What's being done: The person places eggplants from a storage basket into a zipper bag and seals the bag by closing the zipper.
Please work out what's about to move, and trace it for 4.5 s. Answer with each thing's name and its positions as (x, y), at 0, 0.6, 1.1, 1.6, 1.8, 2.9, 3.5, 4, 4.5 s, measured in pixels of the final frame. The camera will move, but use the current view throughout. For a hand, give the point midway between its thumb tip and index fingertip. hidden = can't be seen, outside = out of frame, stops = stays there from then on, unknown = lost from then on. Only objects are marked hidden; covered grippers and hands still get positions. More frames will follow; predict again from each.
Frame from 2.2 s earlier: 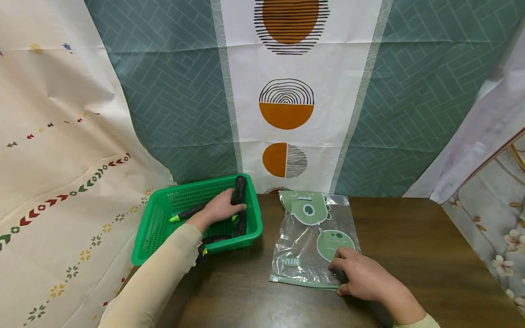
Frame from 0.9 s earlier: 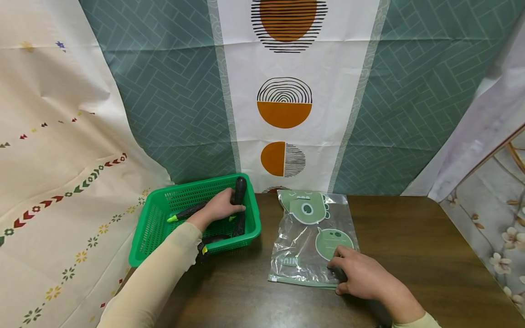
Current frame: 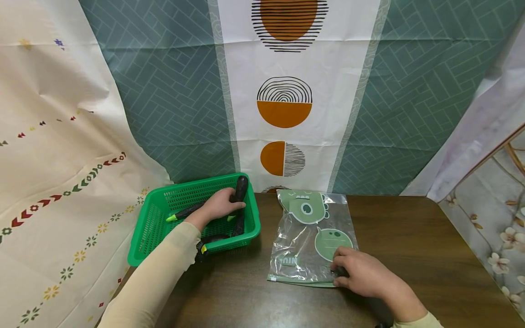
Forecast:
right hand: (331, 282) (333, 282) (333, 280) (338, 279) (339, 280) (341, 279) (343, 280) (343, 278) (339, 276)

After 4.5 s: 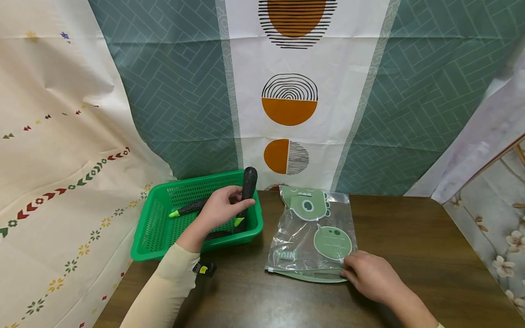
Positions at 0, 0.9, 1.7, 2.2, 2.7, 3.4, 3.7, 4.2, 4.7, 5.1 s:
dark purple eggplant with green stem: (247, 193) (265, 208) (283, 223) (294, 236) (302, 250) (307, 266) (306, 270) (305, 275) (302, 275) (299, 274)
left hand: (247, 199) (265, 214) (283, 232) (294, 246) (300, 263) (304, 276) (301, 281) (301, 284) (297, 285) (291, 285)

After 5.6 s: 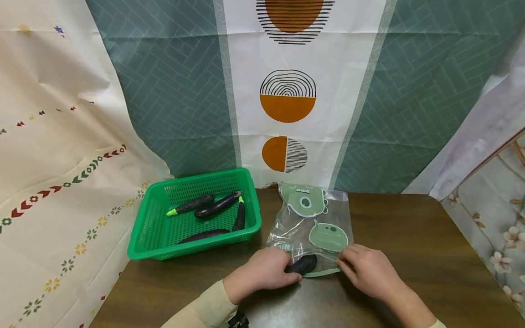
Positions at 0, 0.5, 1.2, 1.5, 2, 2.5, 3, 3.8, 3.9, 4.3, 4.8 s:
dark purple eggplant with green stem: (297, 268) (296, 263) (299, 262) (300, 263) (305, 264) (308, 262) (310, 260) (317, 256) (318, 256) (322, 253) (325, 250)
left hand: (289, 280) (289, 271) (290, 273) (290, 277) (293, 281) (296, 281) (295, 282) (303, 279) (304, 279) (310, 278) (316, 275)

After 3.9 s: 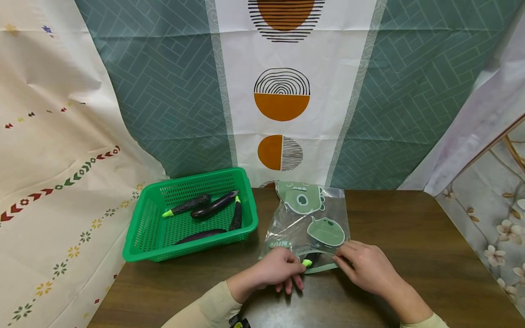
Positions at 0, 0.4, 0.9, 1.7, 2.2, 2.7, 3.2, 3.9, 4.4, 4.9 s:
dark purple eggplant with green stem: (315, 253) (318, 251) (322, 248) (326, 243) stops
left hand: (301, 277) (307, 276) (313, 273) (318, 269) (314, 274) (293, 249) (263, 212) (236, 191) (235, 198) (235, 207)

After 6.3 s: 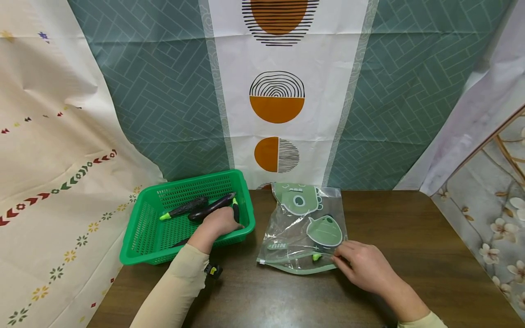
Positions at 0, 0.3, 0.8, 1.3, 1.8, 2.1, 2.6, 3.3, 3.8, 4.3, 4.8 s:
dark purple eggplant with green stem: (235, 216) (235, 216) (236, 216) (236, 214) (235, 210) (235, 206) (235, 201) (235, 194) (239, 190) (244, 190) (251, 190)
left hand: (235, 228) (235, 229) (233, 229) (232, 227) (231, 224) (232, 219) (234, 208) (235, 199) (237, 194) (242, 193) (249, 194)

